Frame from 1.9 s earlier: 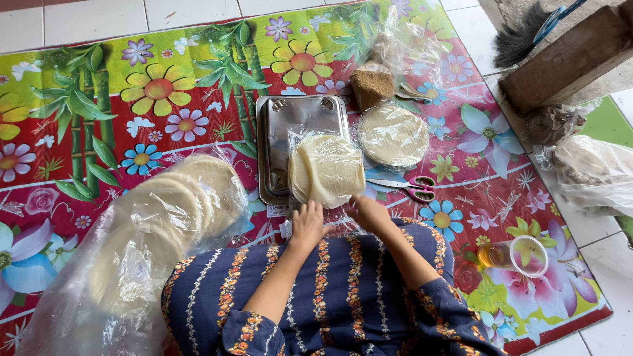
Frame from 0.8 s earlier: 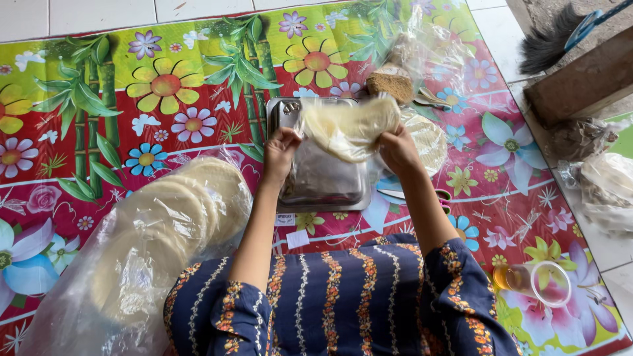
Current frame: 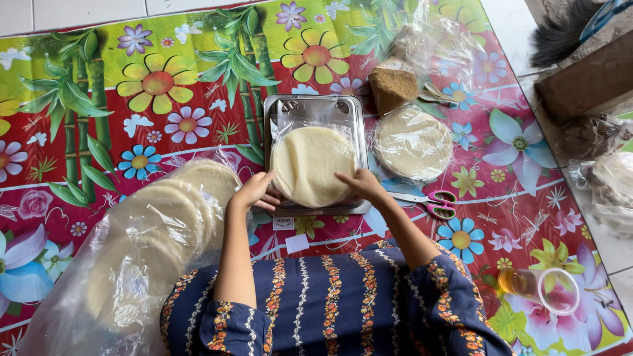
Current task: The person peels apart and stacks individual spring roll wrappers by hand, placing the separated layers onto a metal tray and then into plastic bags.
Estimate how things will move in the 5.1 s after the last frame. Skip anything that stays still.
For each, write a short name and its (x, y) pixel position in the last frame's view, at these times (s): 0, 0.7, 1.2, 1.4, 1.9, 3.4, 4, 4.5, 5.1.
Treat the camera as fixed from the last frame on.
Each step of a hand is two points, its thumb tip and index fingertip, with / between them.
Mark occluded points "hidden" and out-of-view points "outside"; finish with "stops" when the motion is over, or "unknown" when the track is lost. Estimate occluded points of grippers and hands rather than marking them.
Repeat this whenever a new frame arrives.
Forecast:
small plastic bag of separated wrappers: (314, 164) (369, 128) (442, 141) (443, 146) (438, 149) (423, 143) stops
large clear bag of wrapper packs: (136, 257) (136, 257) (136, 257) (136, 257) (152, 291) (118, 308) stops
stack of round wrappers: hidden hidden hidden hidden hidden outside (324, 219) (278, 186) (300, 186)
small clear plastic sleeve: hidden hidden hidden hidden hidden hidden (324, 219) (285, 188) (302, 188)
small printed paper label: hidden hidden hidden hidden hidden hidden (324, 222) (274, 181) (297, 184)
left hand: (274, 175)/(275, 181) (311, 160)/(302, 139) (264, 160)/(255, 140) (182, 215)/(168, 197) outside outside (273, 217)/(276, 204) (245, 202)/(243, 196) (342, 231)/(329, 217)
right hand: (339, 177)/(347, 188) (393, 158)/(384, 139) (430, 161)/(429, 155) (429, 163)/(430, 160) (444, 177)/(458, 176) (386, 166)/(385, 158) (364, 214)/(355, 195) (331, 218)/(325, 211) (329, 208)/(331, 209)

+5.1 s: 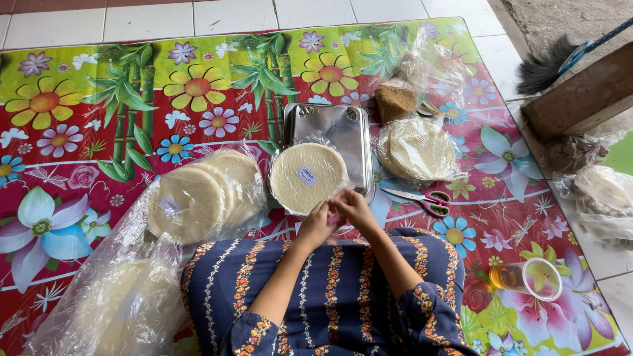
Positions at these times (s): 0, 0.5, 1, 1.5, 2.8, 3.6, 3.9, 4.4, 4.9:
stack of round wrappers: (309, 178) (308, 178) (317, 194) (312, 216) (308, 222) (313, 192) (338, 184) (421, 162) (342, 185)
small clear plastic sleeve: (311, 180) (309, 179) (312, 195) (310, 214) (309, 219) (287, 191) (285, 186) (275, 185) (236, 190)
small printed paper label: (307, 176) (307, 177) (317, 194) (311, 219) (304, 231) (313, 198) (336, 183) (414, 159) (341, 188)
left hand: (343, 219)/(333, 206) (323, 198)/(328, 201) (357, 233)/(359, 231) (368, 256)/(373, 251) (287, 188)/(286, 192) (239, 186)/(242, 189) (238, 185)/(243, 188) (195, 192)/(200, 196) (281, 181)/(271, 169)
right hand: (333, 201)/(335, 202) (359, 191)/(367, 185) (333, 206)/(334, 184) (319, 222)/(316, 212) (322, 211)/(329, 205) (351, 198)/(350, 189) (374, 180)/(376, 172) (450, 173)/(450, 171) (380, 178)/(377, 171)

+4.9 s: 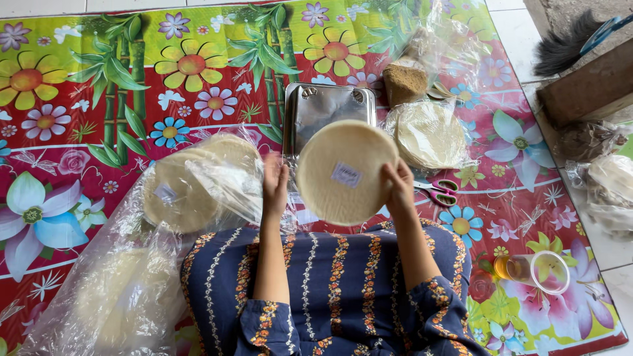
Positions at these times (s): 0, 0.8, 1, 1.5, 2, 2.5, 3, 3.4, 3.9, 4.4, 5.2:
stack of round wrappers: (347, 172) (334, 176) (335, 177) (304, 164) (334, 157) (346, 160) (398, 149) (331, 166) (298, 165) (335, 161) (352, 171)
half stack of round wrappers: hidden hidden hidden hidden hidden (323, 154) (276, 179) stops
small printed paper label: (346, 175) (342, 180) (345, 180) (343, 190) (342, 201) (340, 211) stops
left hand: (283, 167)/(273, 154) (320, 178)/(322, 183) (317, 176)/(320, 180) (282, 167)/(287, 164) (332, 193)/(329, 190) (308, 181)/(309, 185) (247, 191)/(242, 194) (284, 169)/(301, 165) (271, 170)/(277, 165) (334, 192)/(326, 178) (342, 187)/(339, 177)
right hand: (387, 166)/(385, 159) (337, 185)/(342, 185) (343, 186)/(347, 186) (324, 198)/(328, 180) (334, 193)/(340, 180) (370, 174)/(365, 178) (431, 163)/(424, 158) (378, 166)/(367, 164) (323, 198)/(327, 197) (327, 191)/(330, 183) (349, 178)/(348, 186)

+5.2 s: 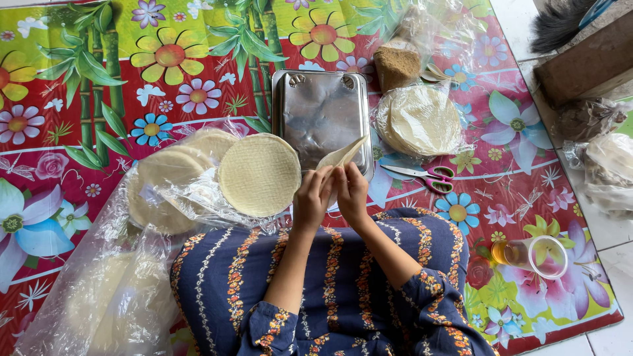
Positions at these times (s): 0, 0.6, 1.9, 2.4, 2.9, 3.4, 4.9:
stack of round wrappers: (341, 160) (324, 178) (242, 197) (240, 200) (262, 175) (271, 180) (285, 185)
single thin round wrapper: hidden (334, 178) (361, 169) (331, 143) stops
left hand: (331, 178)/(328, 168) (312, 171)/(305, 165) (196, 193)/(203, 189) (215, 185)/(221, 194) (277, 175)/(276, 179) (280, 173)/(282, 178) (295, 172)/(284, 176)
right hand: (338, 168)/(338, 176) (331, 171)/(332, 172) (393, 139)/(390, 142) (306, 152)/(303, 148) (285, 188)/(283, 176) (287, 180)/(286, 175) (297, 176)/(295, 175)

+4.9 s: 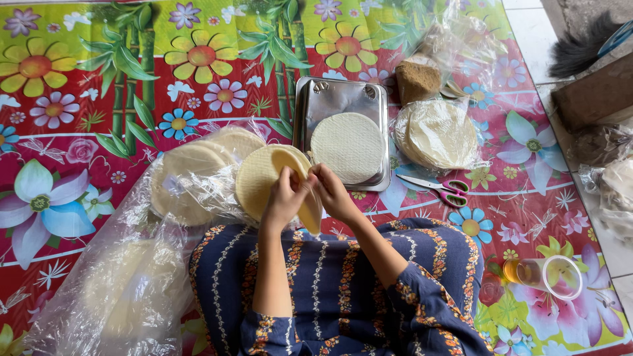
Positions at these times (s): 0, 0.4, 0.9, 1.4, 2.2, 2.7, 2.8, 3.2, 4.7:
stack of round wrappers: (300, 188) (326, 199) (321, 195) (319, 199) (319, 191) (211, 197) (203, 204) (250, 194) (254, 191)
single thin round wrapper: hidden hidden hidden hidden (339, 199) (394, 175) (411, 151) (349, 151) (328, 167)
left hand: (311, 176)/(299, 180) (324, 203)/(319, 189) (318, 192)/(306, 177) (316, 194)/(309, 194) (300, 192)/(299, 193) (177, 203)/(181, 186) (190, 199)/(193, 191) (241, 190)/(241, 195) (260, 185)/(265, 192)
right hand: (312, 180)/(310, 179) (336, 195)/(332, 194) (329, 190)/(325, 190) (329, 195)/(327, 199) (348, 172)/(349, 179) (423, 139)/(416, 141) (410, 123)/(411, 118) (330, 153)/(331, 150) (271, 186)/(267, 184)

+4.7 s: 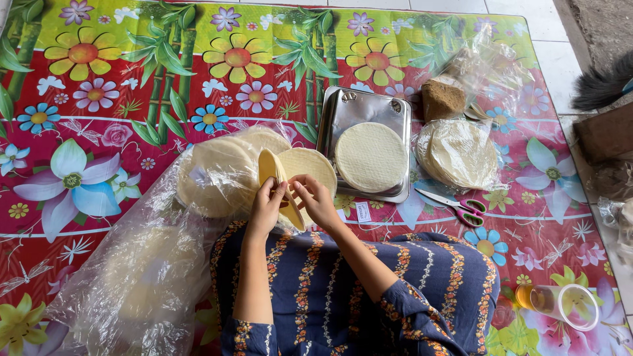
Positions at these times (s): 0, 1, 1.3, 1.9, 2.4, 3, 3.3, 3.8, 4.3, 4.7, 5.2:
stack of round wrappers: (278, 188) (286, 194) (290, 193) (283, 192) (262, 197) (287, 193) (289, 194) (292, 196) stops
single thin round wrapper: hidden (305, 196) (305, 197) (355, 177) (394, 136) (372, 155) (370, 156) (368, 162) (371, 158) stops
left hand: (284, 182)/(288, 190) (276, 189)/(274, 190) (274, 184)/(275, 191) (239, 182)/(244, 193) (235, 181)/(238, 184) (272, 184)/(275, 192) (276, 186)/(278, 193) (278, 189)/(279, 195) (280, 189)/(280, 194) (284, 190)/(284, 197) (285, 189)/(286, 197)
right hand: (295, 185)/(290, 183) (316, 179)/(311, 180) (303, 179)/(303, 180) (391, 155)/(386, 158) (369, 144)/(367, 140) (348, 172)/(351, 166) (359, 164)/(368, 153) (387, 151)/(391, 149) (389, 158)/(393, 147) (356, 193)/(360, 175) (362, 185)/(361, 182)

